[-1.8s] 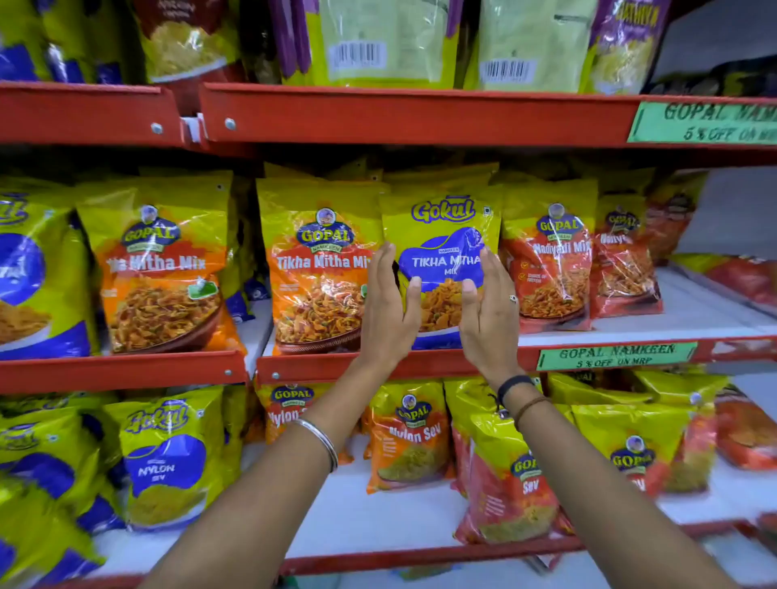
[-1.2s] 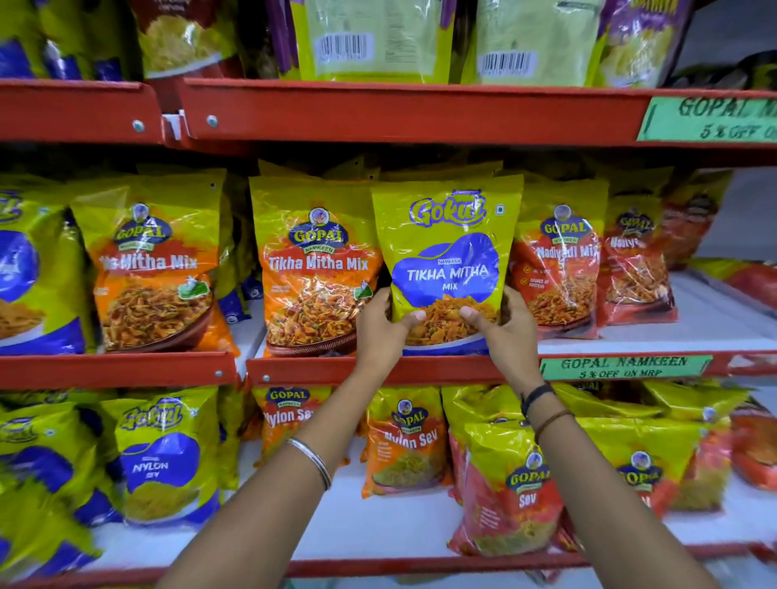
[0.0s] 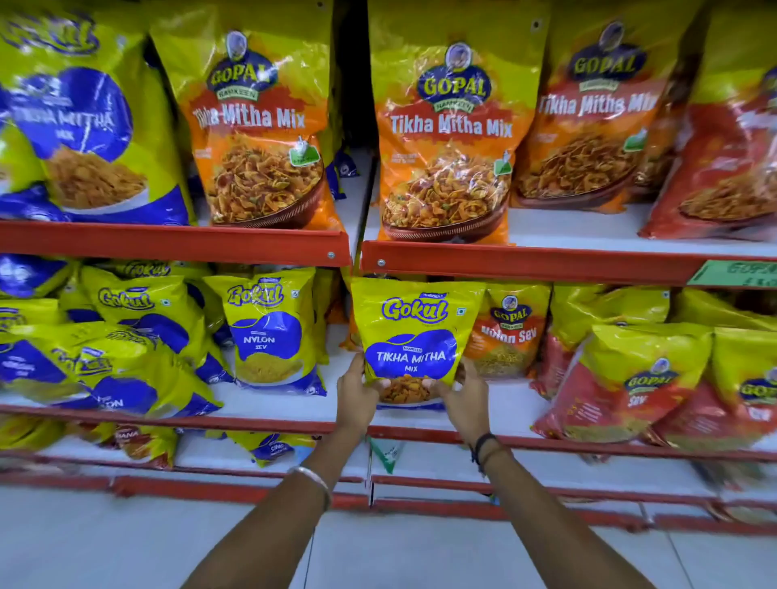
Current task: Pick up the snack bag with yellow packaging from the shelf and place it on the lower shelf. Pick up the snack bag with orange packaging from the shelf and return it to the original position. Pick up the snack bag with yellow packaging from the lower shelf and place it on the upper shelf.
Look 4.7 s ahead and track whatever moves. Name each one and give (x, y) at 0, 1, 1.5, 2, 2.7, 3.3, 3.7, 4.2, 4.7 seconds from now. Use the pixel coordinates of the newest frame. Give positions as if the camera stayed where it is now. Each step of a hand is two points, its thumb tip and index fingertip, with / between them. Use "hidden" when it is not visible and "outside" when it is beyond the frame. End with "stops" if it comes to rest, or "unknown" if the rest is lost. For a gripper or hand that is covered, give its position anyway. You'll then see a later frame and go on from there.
orange Gopal Tikha Mitha Mix bag: (255, 119) (255, 119) (259, 124) (316, 234) (353, 271) (657, 109) (623, 136) (615, 137) (615, 137)
left hand: (389, 383)/(381, 353) (245, 179)/(209, 163) (235, 198)/(215, 157) (283, 288)/(284, 267) (321, 319)/(315, 304) (575, 199)/(544, 156) (584, 194)/(553, 159) (484, 263)/(476, 227) (386, 377)/(356, 349)
right hand: (426, 384)/(442, 362) (300, 190)/(337, 155) (291, 208)/(319, 166) (355, 298)/(386, 268) (388, 333)/(421, 298) (642, 223)/(683, 181) (644, 210)/(665, 178) (580, 279)/(587, 262) (418, 376)/(432, 343)

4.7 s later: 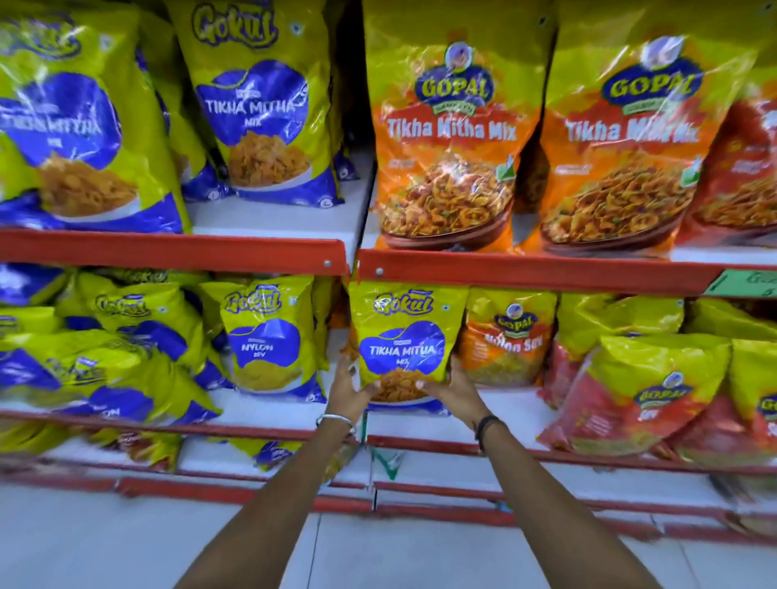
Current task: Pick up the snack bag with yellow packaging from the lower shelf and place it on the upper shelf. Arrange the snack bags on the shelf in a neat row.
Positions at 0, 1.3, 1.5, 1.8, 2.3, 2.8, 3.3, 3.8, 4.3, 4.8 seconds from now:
yellow and blue Gokul Tikha Mitha Mix bag: (404, 346) (332, 311) (298, 232) (244, 111) (258, 140) (263, 140) (256, 136) stops
orange Gopal Tikha Mitha Mix bag: (631, 131) (631, 131) (631, 131) (631, 131) (631, 131) (631, 131) (631, 131) (631, 131) (631, 131) (614, 145)
left hand: (385, 387)/(354, 358) (271, 348)/(262, 322) (233, 293)/(213, 262) (184, 192)/(146, 155) (207, 170)/(199, 158) (182, 47)/(161, 30) (231, 102)/(215, 51) (313, 122)/(295, 53) (434, 151)/(426, 97) (568, 42)/(547, 72)
right hand: (418, 386)/(432, 352) (352, 368)/(361, 343) (323, 307)/(335, 267) (283, 199)/(308, 152) (272, 174)/(294, 166) (329, 25)/(316, 26) (260, 105)/(265, 52) (368, 115)/(389, 55) (459, 136)/(476, 91) (746, 56)/(733, 69)

